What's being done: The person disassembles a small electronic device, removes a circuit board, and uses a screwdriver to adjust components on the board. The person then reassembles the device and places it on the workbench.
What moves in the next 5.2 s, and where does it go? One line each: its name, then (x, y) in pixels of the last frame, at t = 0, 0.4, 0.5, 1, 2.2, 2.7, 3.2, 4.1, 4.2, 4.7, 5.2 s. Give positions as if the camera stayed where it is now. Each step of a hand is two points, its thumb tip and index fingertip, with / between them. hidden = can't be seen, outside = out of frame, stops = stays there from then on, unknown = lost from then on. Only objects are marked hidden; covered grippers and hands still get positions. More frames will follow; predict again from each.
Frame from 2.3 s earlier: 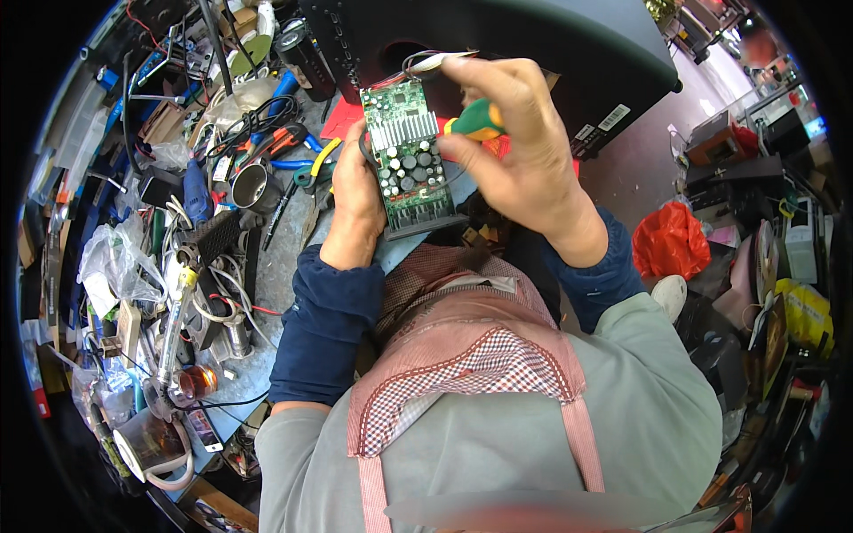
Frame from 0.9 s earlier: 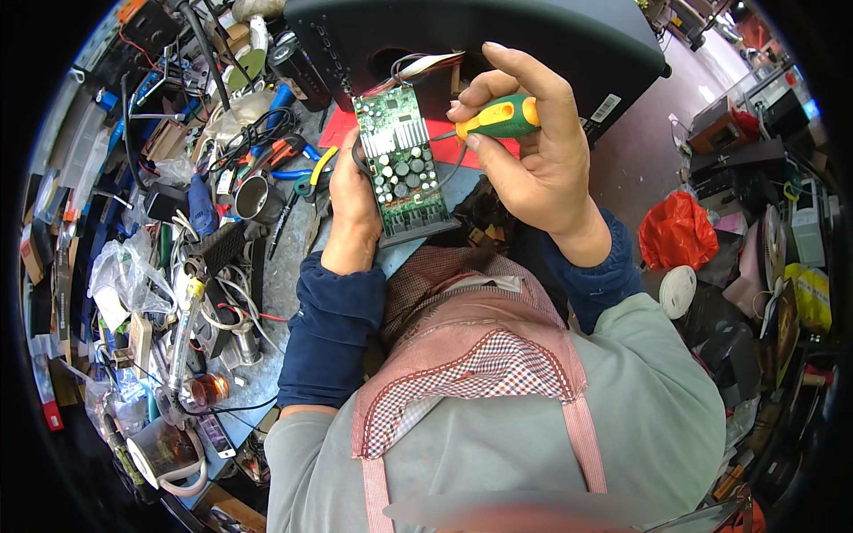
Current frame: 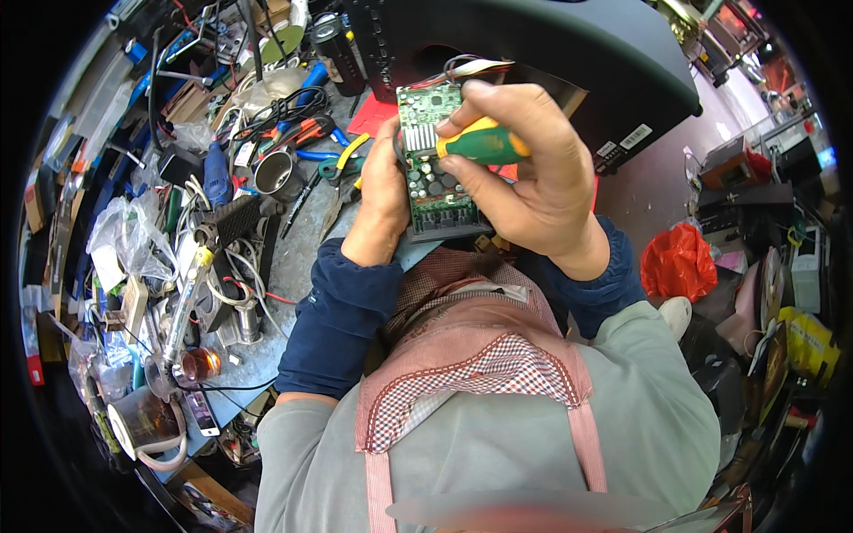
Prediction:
green and yellow screwdriver: (469, 144) (432, 157) (431, 153) (417, 162) (423, 163) (426, 156) (438, 159) (469, 127) (457, 125) (417, 119) (419, 110)
left hand: (396, 126)/(424, 108) (402, 131)/(423, 108) (402, 131)/(424, 109) (403, 130)/(425, 111) (405, 129)/(431, 109) (404, 129)/(431, 109) (403, 128)/(430, 112) (403, 129)/(441, 120) stops
right hand: (453, 157)/(473, 83) (431, 158)/(411, 120) (428, 157)/(411, 113) (426, 173)/(398, 122) (437, 171)/(396, 100) (433, 161)/(398, 96) (435, 160)/(415, 81) (451, 142)/(467, 60) (446, 140)/(450, 55) (416, 133)/(380, 68) (415, 128)/(379, 60)

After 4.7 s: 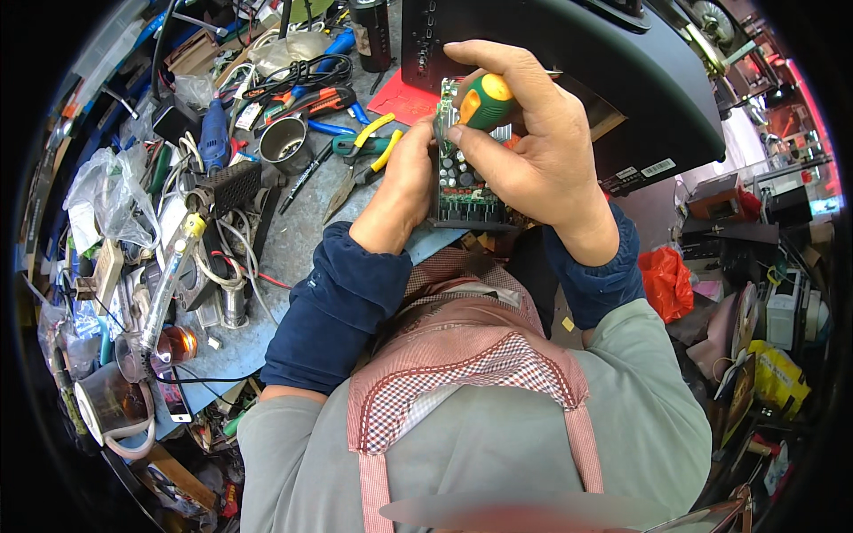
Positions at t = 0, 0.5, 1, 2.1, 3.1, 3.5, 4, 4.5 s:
green and yellow screwdriver: (476, 109) (482, 101) (493, 98) (506, 24) (592, 141) (574, 140) stops
left hand: (435, 114)/(469, 112) (434, 117)/(472, 117) (439, 115)/(477, 113) (447, 124)/(482, 116) (424, 126)/(451, 113) stops
right hand: (466, 123)/(452, 46) (469, 118)/(456, 37) (474, 115)/(464, 27) (478, 24)/outside (558, 140)/(604, 90) (548, 135)/(592, 83) stops

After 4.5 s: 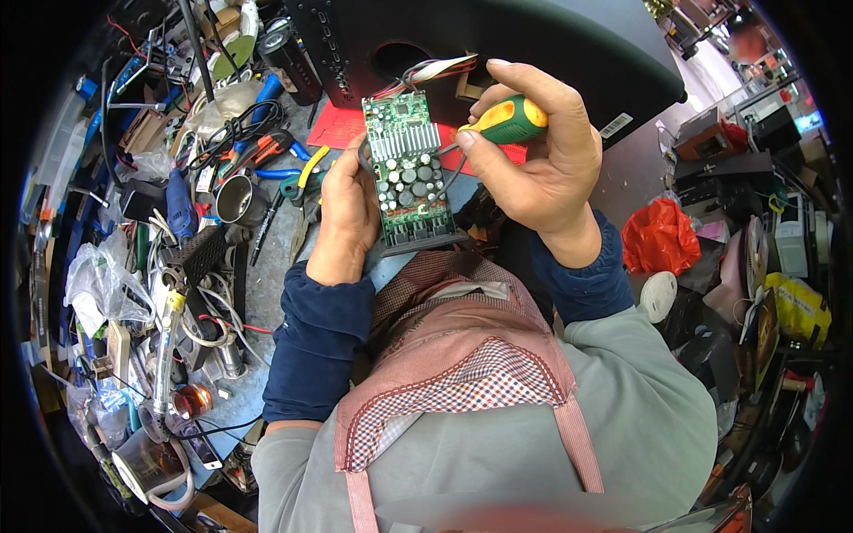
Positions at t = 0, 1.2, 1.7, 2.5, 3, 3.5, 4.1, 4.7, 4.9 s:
green and yellow screwdriver: (494, 125) (311, 91) (442, 168) (424, 167) (299, 81) (217, 144) (267, 238) stops
green circuit board with heatsink: (405, 164) (425, 161) (408, 164) (402, 167) (416, 165) (432, 195) (413, 160) (404, 149) (409, 145)
black metal mounting bracket with small power board: (389, 235) (402, 211) (389, 237) (389, 237) (393, 213) (400, 210) (396, 227) (397, 220) (392, 207)
left hand: (365, 148)/(390, 125) (370, 121)/(399, 111) (363, 137)/(390, 115) (361, 139)/(390, 121) (371, 134)/(393, 112) (370, 121)/(393, 106) (370, 136)/(388, 108) (358, 133)/(361, 96) (353, 129)/(376, 111)
right hand: (467, 131)/(491, 60) (282, 116)/(236, 30) (412, 179)/(404, 87) (398, 185)/(374, 99) (259, 116)/(216, 36) (205, 182)/(175, 151) (402, 138)/(391, 99) (391, 160)/(424, 120) (398, 149)/(427, 120)

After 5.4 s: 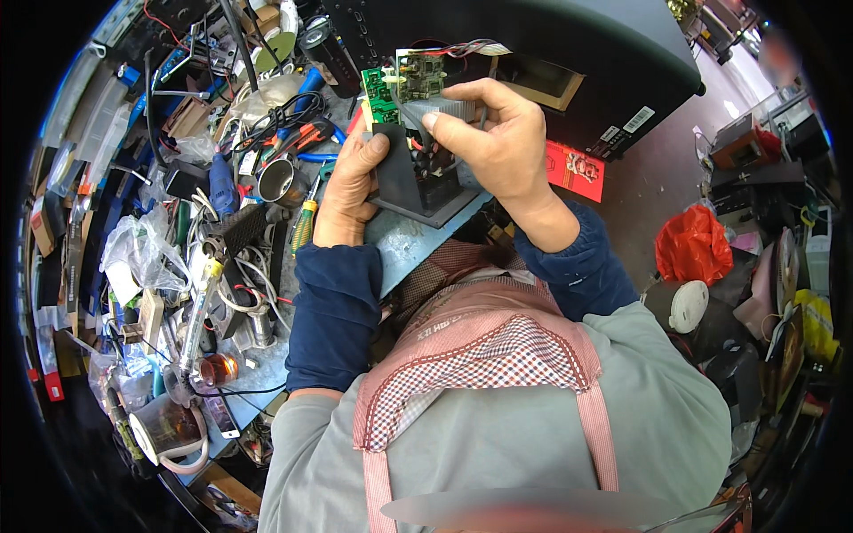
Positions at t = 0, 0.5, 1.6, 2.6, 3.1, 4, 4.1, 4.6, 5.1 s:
green circuit board with heatsink: (429, 115) (450, 86) (488, 148) (476, 152) (473, 143) (431, 166) stops
black metal mounting bracket with small power board: (403, 168) (353, 131) (329, 122) (346, 112) stops
left hand: (381, 135)/(397, 99) (316, 118)/(338, 100) (345, 118)/(268, 89) (335, 106)/(322, 104) (446, 218)/(409, 120) (396, 217)/(379, 163) (396, 217)/(378, 163) (377, 212)/(372, 161) (359, 205)/(378, 172)
right hand: (430, 121)/(444, 103) (482, 93)/(484, 70) (547, 146)/(507, 115) (525, 153)/(490, 104) (524, 153)/(494, 104) (477, 171)/(460, 130) (479, 172)/(460, 128) (487, 157)/(457, 121) (477, 173)/(453, 117)

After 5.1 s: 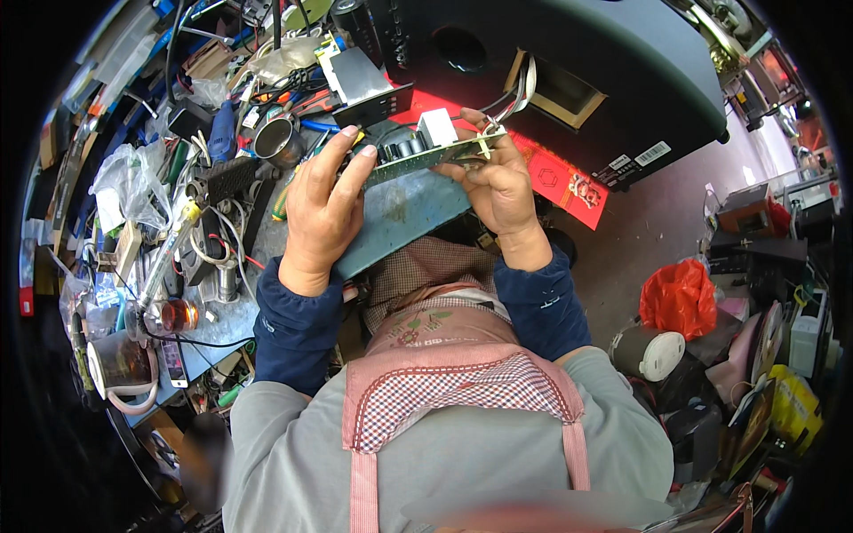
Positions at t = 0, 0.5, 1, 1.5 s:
green circuit board with heatsink: (426, 153) (408, 145) (406, 144) (406, 138)
left hand: (348, 179)/(372, 148) (347, 178)/(348, 123) (347, 175)/(345, 125) (372, 190)/(356, 139)
right hand: (475, 173)/(465, 111) (465, 163)/(455, 117) (454, 168)/(450, 113) (469, 182)/(462, 115)

